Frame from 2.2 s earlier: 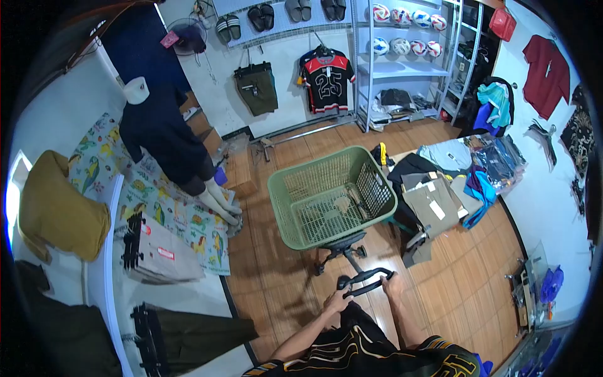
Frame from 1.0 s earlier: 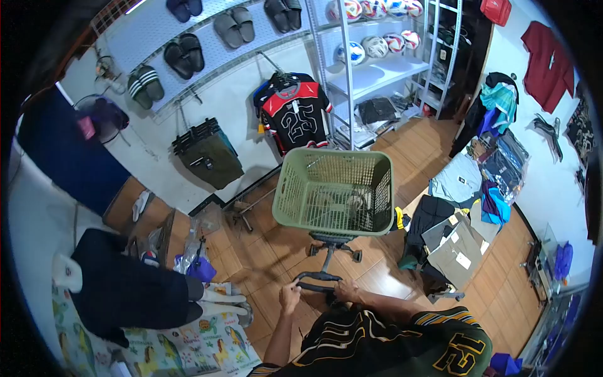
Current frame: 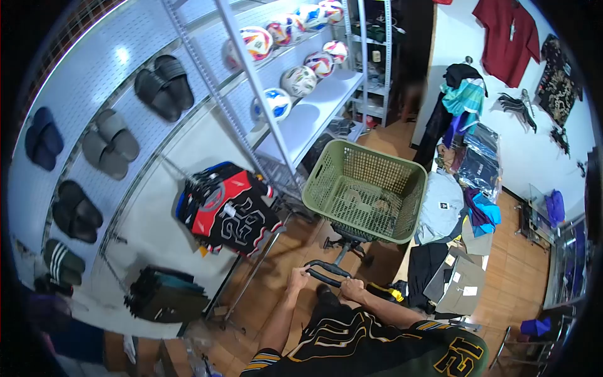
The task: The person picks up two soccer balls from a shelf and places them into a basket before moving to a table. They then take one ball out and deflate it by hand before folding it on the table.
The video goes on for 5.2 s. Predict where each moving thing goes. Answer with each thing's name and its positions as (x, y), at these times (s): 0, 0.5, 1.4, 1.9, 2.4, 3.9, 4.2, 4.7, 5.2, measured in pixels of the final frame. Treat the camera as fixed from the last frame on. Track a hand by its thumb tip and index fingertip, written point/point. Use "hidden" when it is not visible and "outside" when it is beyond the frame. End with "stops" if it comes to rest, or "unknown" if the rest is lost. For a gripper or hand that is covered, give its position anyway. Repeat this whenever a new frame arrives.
green basket cart with black handle: (365, 193) (385, 147) (396, 109) (397, 104) stops
blue and white soccer ball: (272, 106) (272, 106) (272, 106) (272, 106) (272, 106) (398, 98) (408, 119) (407, 136) (407, 128)
left hand: (310, 273)/(310, 265) (342, 199)/(343, 193) (370, 150)/(369, 137) (365, 133)/(358, 127) (274, 108)/(265, 126) (396, 82)/(386, 82) (409, 99)/(400, 104) (412, 115)/(402, 118) (389, 90)/(381, 90)
right hand: (342, 288)/(345, 287) (370, 215)/(378, 206) (392, 152)/(400, 148) (380, 132)/(386, 126) (296, 90)/(296, 96) (409, 82)/(413, 93) (420, 99)/(423, 111) (411, 120)/(422, 124) (399, 104)/(407, 101)

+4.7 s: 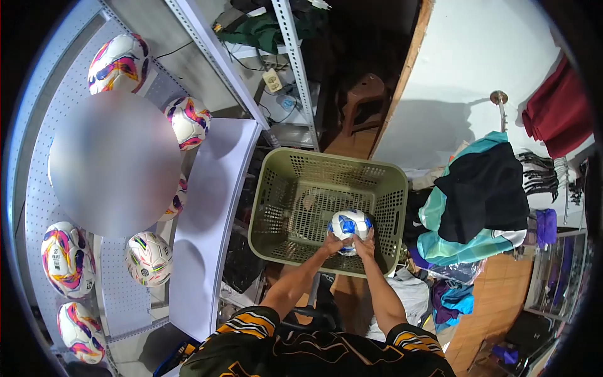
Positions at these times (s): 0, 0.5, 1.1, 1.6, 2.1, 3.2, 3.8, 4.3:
green basket cart with black handle: (328, 212) (328, 212) (328, 212) (328, 212) (328, 212) (328, 212) (311, 235) (317, 280)
white soccer ball with pink, orange and purple pattern: (69, 259) (69, 259) (69, 259) (74, 259) (268, 222) (296, 226) (309, 220) (309, 220)
left hand: (353, 239)/(336, 229) (289, 269)/(277, 248) (87, 304)/(84, 297) (84, 325)/(71, 307) (234, 275)/(195, 242) (292, 262)/(286, 250) (297, 343)/(293, 334) (284, 355)/(280, 341)
right hand: (352, 235)/(374, 226) (324, 232)/(342, 215) (68, 254)/(76, 231) (61, 285)/(61, 250) (281, 243)/(277, 231) (299, 254)/(304, 235) (311, 333)/(324, 325) (293, 354)/(308, 348)

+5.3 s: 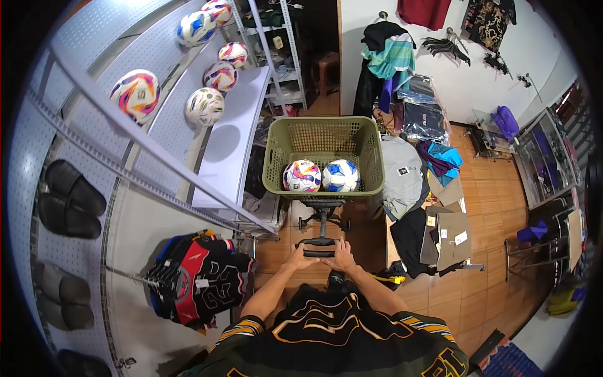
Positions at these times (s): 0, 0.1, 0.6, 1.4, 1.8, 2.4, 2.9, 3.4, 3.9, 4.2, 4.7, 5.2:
green basket cart with black handle: (323, 160) (322, 168) (321, 226) (317, 308) (314, 335) (332, 349) (356, 363) (398, 360) (445, 351) (473, 341) (504, 318) (524, 297)
left hand: (319, 262)/(305, 247) (319, 272)/(304, 257) (310, 325)/(301, 309) outside/(286, 368) outside (247, 369)/(250, 365) (265, 344)/(269, 344) (314, 346)/(317, 345) (376, 347)/(377, 346) (415, 351)/(416, 347) (463, 345)/(465, 334) (495, 322)/(496, 312)
right hand: (323, 260)/(335, 240) (326, 270)/(336, 247) (328, 321)/(333, 302) outside/(314, 366) outside outside/(269, 376) outside/(270, 370) outside/(302, 369) outside/(366, 376) outside/(410, 372) (459, 360)/(462, 356) (492, 338)/(493, 333)

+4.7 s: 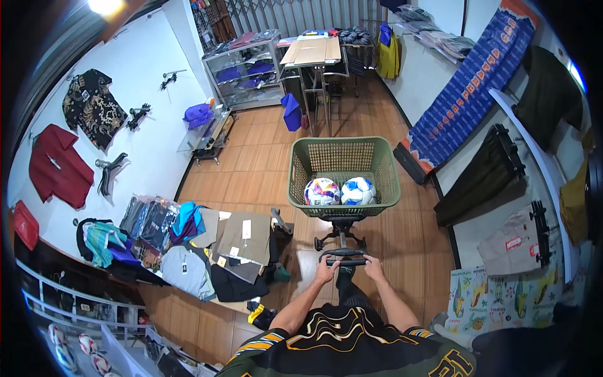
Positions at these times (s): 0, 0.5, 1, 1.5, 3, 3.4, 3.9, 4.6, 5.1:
green basket cart with black handle: (343, 179) (335, 138) (332, 114) (330, 101) stops
white soccer ball with pink, orange and purple pattern: (322, 194) (322, 194) (322, 194) (322, 194) (322, 194) (314, 105) (318, 120) (314, 76) (284, 50)
left hand: (340, 261)/(330, 254) (335, 201)/(326, 197) (330, 160)/(324, 161) (324, 139)/(323, 141) (286, 94)/(288, 96) (304, 91)/(306, 94) (317, 109)/(311, 117) (305, 66)/(311, 65) (272, 48)/(275, 46)
right hand: (366, 261)/(363, 255) (360, 200)/(357, 196) (353, 159)/(350, 156) (348, 138)/(346, 136) (312, 104)/(318, 107) (328, 112)/(330, 119) (331, 121)/(329, 130) (326, 86)/(325, 88) (292, 56)/(295, 56)

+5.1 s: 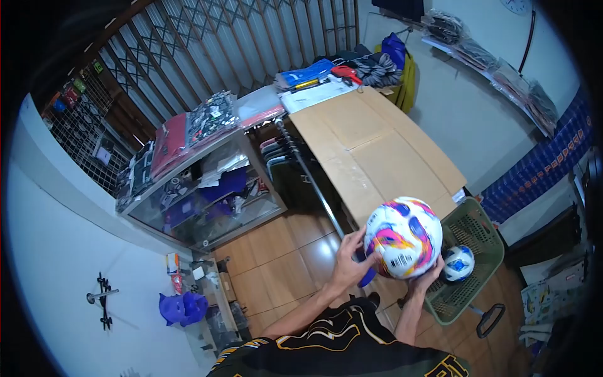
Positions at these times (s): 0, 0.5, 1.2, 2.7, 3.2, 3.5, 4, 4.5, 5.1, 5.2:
white soccer ball with pink, orange and purple pattern: (403, 238) (352, 205) (346, 133) (323, 113) (323, 112) (333, 123) (361, 147) (374, 159) (383, 159) (382, 160)
left hand: (381, 254)/(365, 225) (311, 201)/(313, 196) (312, 134)/(315, 133) (301, 88)/(295, 90) (302, 85)/(297, 89) (308, 93)/(312, 96) (340, 101)/(346, 121) (355, 118)/(349, 122) (373, 136)/(365, 127) (373, 136)/(365, 127)
right hand: (440, 255)/(431, 241) (366, 210)/(380, 200) (346, 116)/(365, 110) (341, 89)/(342, 90) (336, 74)/(338, 75) (355, 92)/(354, 93) (393, 131)/(395, 133) (402, 162)/(403, 162) (406, 136)/(408, 136) (405, 137)/(408, 136)

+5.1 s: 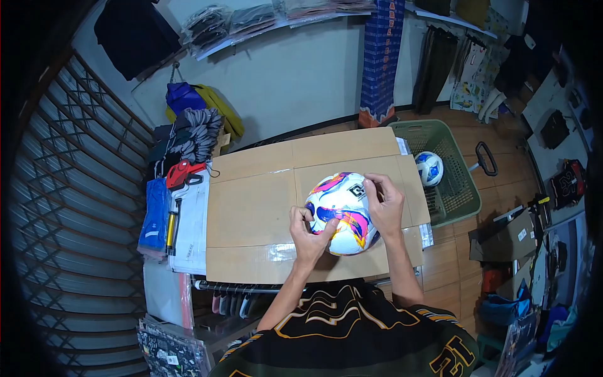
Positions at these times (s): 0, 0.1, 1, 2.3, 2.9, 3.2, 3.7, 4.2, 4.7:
white soccer ball with pink, orange and purple pattern: (343, 213) (344, 213) (342, 209) (342, 212) (339, 208) (335, 215) (323, 220) stops
left hand: (335, 220)/(312, 220) (336, 220)/(312, 221) (338, 224)/(311, 225) (341, 223)/(313, 225) (321, 214)/(301, 211) (287, 205)/(293, 209) (291, 228)/(290, 227) (297, 222)/(293, 216) (299, 217)/(292, 219)
right hand: (367, 182)/(367, 177) (367, 182)/(367, 178) (364, 187)/(363, 180) (355, 201)/(369, 192) (352, 230)/(369, 177) (343, 217)/(365, 180) (322, 229)/(352, 184) (324, 227)/(353, 184) (324, 223)/(352, 182)

